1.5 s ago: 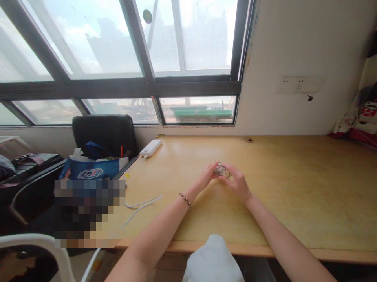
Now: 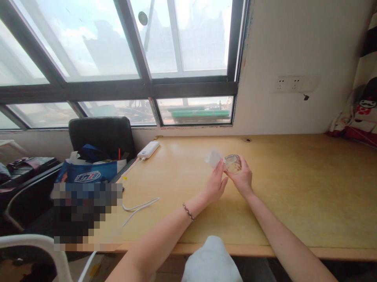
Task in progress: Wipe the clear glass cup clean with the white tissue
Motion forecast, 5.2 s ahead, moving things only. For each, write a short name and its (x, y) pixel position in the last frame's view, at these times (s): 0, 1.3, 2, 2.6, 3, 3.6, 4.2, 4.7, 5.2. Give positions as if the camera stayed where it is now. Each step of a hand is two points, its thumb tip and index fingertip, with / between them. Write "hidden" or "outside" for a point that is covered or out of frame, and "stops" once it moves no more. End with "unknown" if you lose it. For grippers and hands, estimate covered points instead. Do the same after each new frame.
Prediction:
clear glass cup: (233, 164) (230, 170) (225, 177) (229, 175) (231, 171) (231, 171) (234, 169) (243, 166) (244, 165)
white tissue: (214, 159) (215, 159) (216, 159) (216, 157) (214, 160) (216, 159) (215, 160) (227, 167) (228, 165)
left hand: (227, 179)/(225, 163) (211, 162)/(222, 162) (219, 170)/(226, 165) (223, 176)/(228, 166) (223, 174)/(227, 165) (226, 179)/(228, 164) (227, 178)/(227, 164) (240, 199)/(240, 175) (239, 198)/(240, 176)
right hand: (226, 170)/(238, 156) (239, 164)/(226, 163) (231, 168)/(220, 174) (234, 166)/(225, 170) (240, 165)/(229, 165) (239, 165)/(228, 165) (244, 165)/(235, 162) (252, 165)/(241, 162) (251, 164)/(242, 162)

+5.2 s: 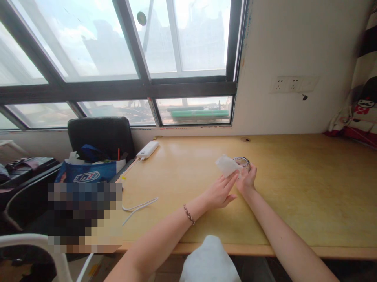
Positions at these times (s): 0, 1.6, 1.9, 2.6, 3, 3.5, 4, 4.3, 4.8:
clear glass cup: (242, 164) (227, 175) (230, 176) (225, 175) (232, 169) (229, 167) (226, 168) stops
white tissue: (227, 164) (216, 157) (219, 159) (212, 158) (216, 164) (214, 167) (215, 168) stops
left hand: (237, 198)/(238, 175) (222, 177)/(226, 165) (225, 182)/(232, 169) (218, 171)/(224, 164) (217, 169)/(226, 168) (220, 169)/(227, 169) (221, 170)/(221, 165) (217, 168)/(221, 168) (217, 168)/(222, 169)
right hand: (249, 164)/(240, 162) (232, 166)/(222, 168) (234, 166)/(226, 168) (232, 166)/(221, 171) (239, 165)/(235, 163) (223, 171)/(238, 156) (220, 174)/(230, 158) (220, 175)/(225, 159) (220, 176)/(222, 175)

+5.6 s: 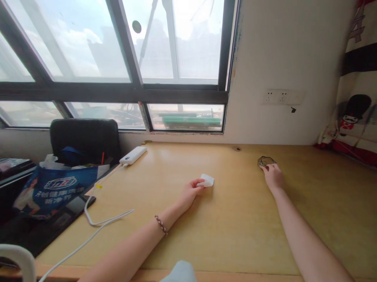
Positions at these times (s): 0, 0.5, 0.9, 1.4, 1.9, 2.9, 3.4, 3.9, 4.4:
white tissue: (206, 181) (207, 181) (207, 182) (209, 194) (211, 188) (205, 185) (211, 199) (211, 200) (212, 202)
left hand: (206, 187)/(206, 182) (205, 187)/(205, 182) (201, 185)/(202, 180) (201, 184)/(205, 180) (195, 177)/(201, 176) (197, 179)/(200, 178) (203, 185)/(208, 186) (204, 186)/(208, 188) (205, 189)/(211, 191)
right hand: (262, 166)/(265, 167) (262, 168)/(264, 167) (261, 167)/(264, 164) (210, 186)/(208, 189) (222, 181)/(219, 182) (219, 185)/(220, 188) (215, 187)/(218, 181) (218, 185)/(221, 177) (218, 188)/(219, 183)

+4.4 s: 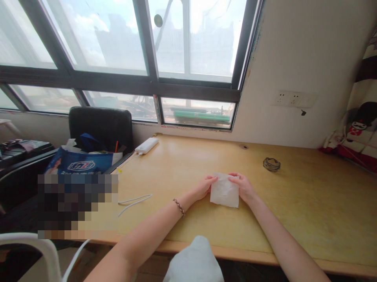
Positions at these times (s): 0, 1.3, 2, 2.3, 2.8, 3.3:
white tissue: (224, 190) (215, 165) (217, 169) (218, 173) (227, 173) (227, 181)
left hand: (219, 178)/(223, 181) (207, 166)/(214, 164) (220, 179)/(221, 172) (223, 182)/(224, 176) (227, 190)/(229, 180) (221, 184)/(224, 175)
right hand: (230, 179)/(230, 175) (226, 178)/(220, 170) unknown

